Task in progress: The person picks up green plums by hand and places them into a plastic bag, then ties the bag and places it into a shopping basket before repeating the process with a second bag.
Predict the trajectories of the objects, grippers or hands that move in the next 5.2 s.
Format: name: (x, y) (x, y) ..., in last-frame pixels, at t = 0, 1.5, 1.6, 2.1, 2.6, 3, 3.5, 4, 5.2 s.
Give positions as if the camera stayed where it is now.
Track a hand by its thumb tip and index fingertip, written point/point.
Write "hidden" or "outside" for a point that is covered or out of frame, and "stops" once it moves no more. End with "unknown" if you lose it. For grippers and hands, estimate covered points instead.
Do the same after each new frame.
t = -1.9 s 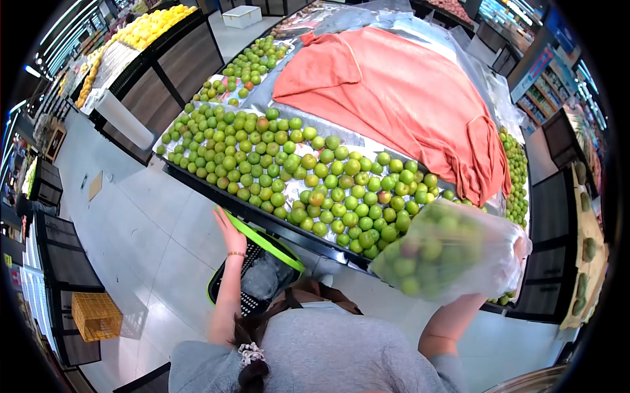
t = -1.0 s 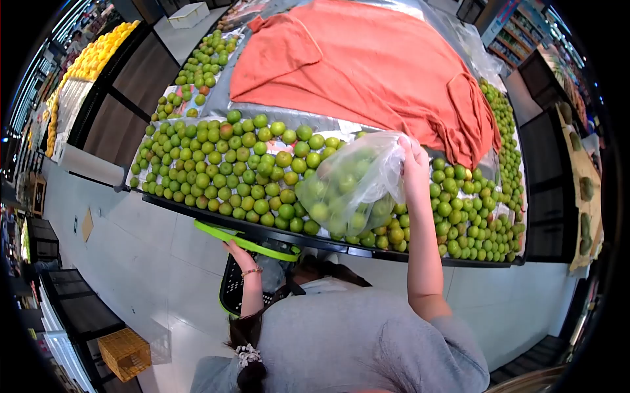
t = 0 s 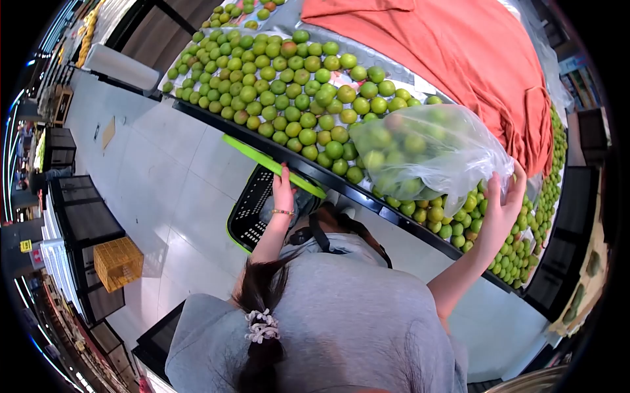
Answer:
clear plastic bag of green plums: (428, 155) (423, 156) (420, 156) (414, 155) (410, 155) (403, 157) (400, 157) (448, 188) (492, 194)
black shopping basket with green handle: (268, 206) (251, 218) (249, 216) (243, 224) (245, 220) (244, 218) (241, 219) (263, 208) (263, 208)
left hand: (283, 168)/(283, 164) (272, 166)/(268, 165) (269, 162)/(265, 161) (261, 156)/(260, 153) (258, 155)/(258, 152) (260, 155)/(259, 151) (242, 156)/(230, 150) (400, 169)/(396, 156) (482, 195)/(483, 194)
right hand: (495, 173)/(507, 160) (480, 176)/(487, 158) (478, 179)/(486, 161) (481, 162)/(495, 142) (468, 173)/(483, 153) (460, 171)/(474, 153) (455, 168)/(475, 152) (488, 232)/(518, 219) (416, 173)/(412, 145)

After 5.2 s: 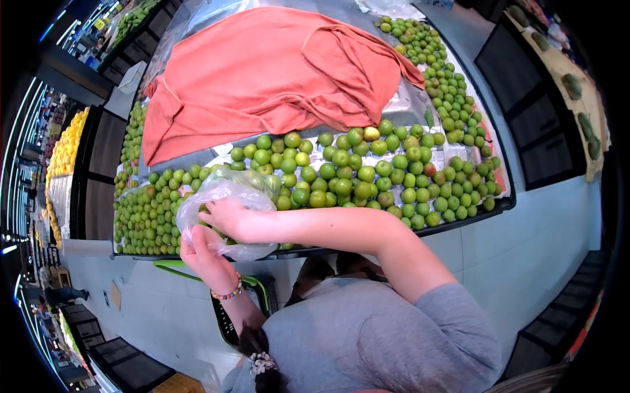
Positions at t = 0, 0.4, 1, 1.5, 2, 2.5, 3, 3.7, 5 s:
clear plastic bag of green plums: (228, 211) (232, 212) (239, 204) (233, 196) (240, 195) (235, 197) (225, 204) (219, 210) (160, 239)
handful of green plums: hidden hidden (213, 178) (456, 153) (480, 164) hidden hidden hidden hidden
left hand: (196, 229)/(199, 227) (188, 233)/(196, 244) (187, 216)/(198, 227) (170, 207)/(180, 225) (177, 198)/(187, 215) (168, 207)/(179, 226) (156, 221)/(168, 242) (154, 227)/(163, 245) (166, 262)/(177, 268)
right hand: (223, 227)/(206, 213) (216, 222)/(211, 213) (213, 191)/(204, 173) (449, 155)/(454, 143) (481, 160)/(482, 155) (479, 161)/(490, 157) (475, 156)/(482, 142) (463, 129)/(464, 122) (208, 221)/(195, 204)

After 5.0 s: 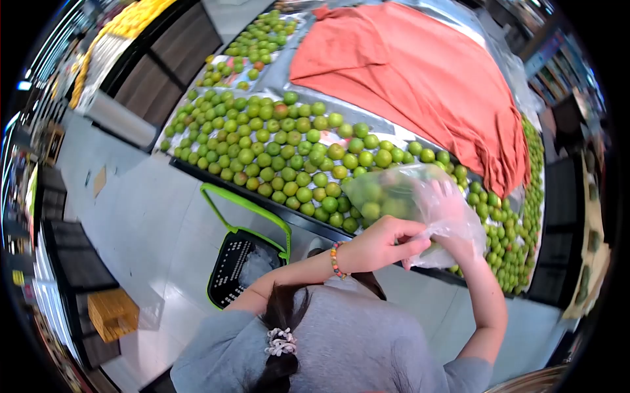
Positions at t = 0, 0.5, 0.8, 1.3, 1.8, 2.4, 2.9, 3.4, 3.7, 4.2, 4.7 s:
clear plastic bag of green plums: (408, 208) (451, 221) (474, 235) (471, 229) (469, 227) (468, 226) (467, 224) (471, 226) (473, 227) (482, 238) (468, 231)
handful of green plums: hidden hidden (454, 221) (539, 245) (534, 255) hidden hidden hidden hidden hidden hidden
left hand: (426, 244)/(421, 254) (446, 235)/(434, 255) (467, 220)/(458, 241) (460, 210)/(457, 229) (465, 210)/(462, 228) (462, 216)/(457, 233) (461, 207)/(458, 227) (456, 227)/(453, 247) (457, 229)/(455, 249) (468, 243)/(466, 258) (438, 232)/(434, 250)
right hand: (425, 210)/(421, 185) (438, 215)/(441, 200) (451, 221)/(455, 200) (534, 251)/(537, 242) (532, 253)/(538, 247) (512, 243)/(518, 231) (503, 234)/(516, 218) (476, 205)/(486, 184) (490, 208)/(500, 190) (433, 226)/(427, 209) (437, 231)/(435, 217)

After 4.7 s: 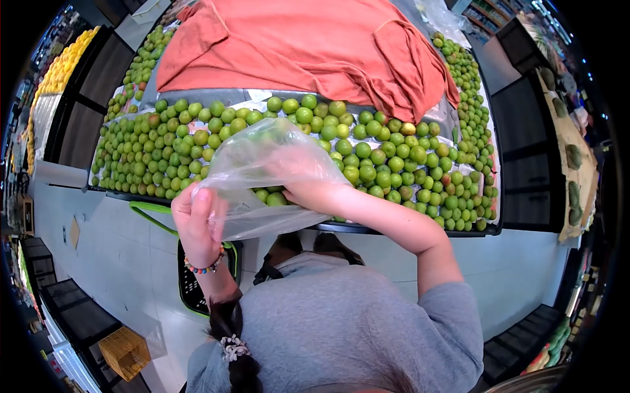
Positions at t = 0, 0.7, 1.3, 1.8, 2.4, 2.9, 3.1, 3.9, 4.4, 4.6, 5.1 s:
clear plastic bag of green plums: (271, 175) (237, 170) (234, 179) (251, 176) (271, 177) (278, 176) (272, 178) (245, 179) (230, 198) (219, 202) (244, 198)
handful of green plums: hidden hidden hidden hidden hidden (316, 175) (393, 145) (386, 126) hidden hidden hidden
left hand: (202, 188)/(209, 208) (243, 195)/(245, 216) (209, 175)/(219, 195) (188, 170)/(198, 196) (227, 176)/(236, 200) (214, 169)/(223, 192) (174, 163)/(185, 184) (137, 183)/(148, 196) (191, 184)/(204, 211) (211, 208)/(223, 234) (243, 225)/(250, 243)
right hand: (286, 184)/(269, 169) (289, 212)/(271, 195) (282, 202)/(262, 186) (282, 194)/(274, 183) (315, 197)/(298, 191) (319, 195)/(296, 157) (390, 167)/(375, 133) (371, 141)/(372, 132) (273, 197)/(253, 193) (245, 179)/(236, 169) (237, 191)/(224, 167)

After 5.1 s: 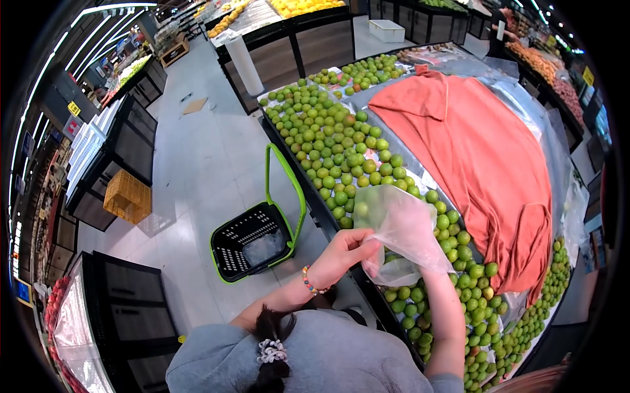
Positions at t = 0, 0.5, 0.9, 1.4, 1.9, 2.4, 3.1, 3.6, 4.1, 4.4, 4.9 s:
clear plastic bag of green plums: (397, 232) (398, 243) (396, 244) (406, 240) (415, 236) (385, 211) (348, 190) (351, 194) (357, 206) (370, 210) (366, 200)
handful of green plums: hidden hidden hidden hidden hidden (396, 205) (365, 130) hidden hidden hidden hidden
left hand: (379, 244)/(369, 257) (391, 261)/(384, 263) (385, 255)/(381, 258) (384, 242)/(381, 245) (392, 196)/(391, 202) (362, 151)/(361, 156) (323, 171)/(321, 176) (325, 171)/(320, 179) (331, 175)/(329, 183) (346, 180)/(344, 191) (345, 198)/(339, 207)
right hand: (379, 224)/(387, 203) (388, 238)/(394, 218) (385, 229)/(394, 215) (385, 236)/(393, 211) (392, 235)/(397, 203) (386, 224)/(383, 180) (354, 152)/(348, 128) (344, 164)/(341, 141) (367, 138)/(369, 127) (366, 223)/(364, 217) (363, 233)/(364, 200)

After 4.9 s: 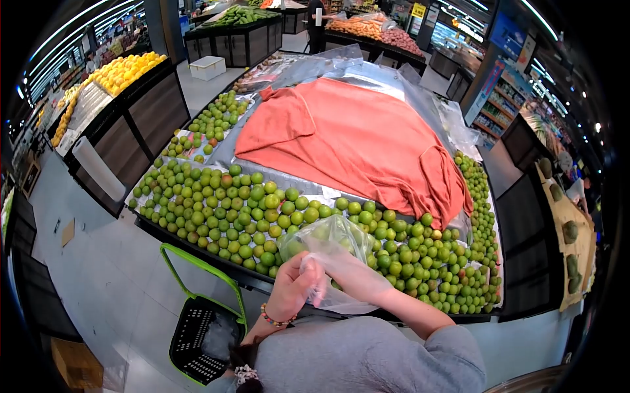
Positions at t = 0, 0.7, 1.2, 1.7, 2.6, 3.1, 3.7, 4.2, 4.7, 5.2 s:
clear plastic bag of green plums: (330, 258) (327, 264) (324, 264) (300, 281) (293, 277) (309, 271) (322, 277) (325, 274) stops
handful of green plums: hidden hidden (356, 283) (248, 225) hidden hidden hidden hidden hidden hidden
left hand: (314, 271)/(309, 279) (324, 276)/(323, 279) (281, 268)/(285, 270) (260, 287)/(263, 288) (263, 278)/(268, 279) (300, 286)/(292, 285) (320, 294)/(307, 300) (348, 294)/(337, 299) (331, 290)/(318, 298) (315, 280)/(303, 289)
right hand: (329, 279)/(311, 254) (336, 274)/(315, 262) (357, 294)/(334, 277) (257, 227)/(240, 223) (247, 218)/(240, 195) (309, 275)/(306, 273) (326, 290)/(320, 273) (330, 292)/(328, 285) (322, 291)/(314, 278) (324, 283)/(307, 267)

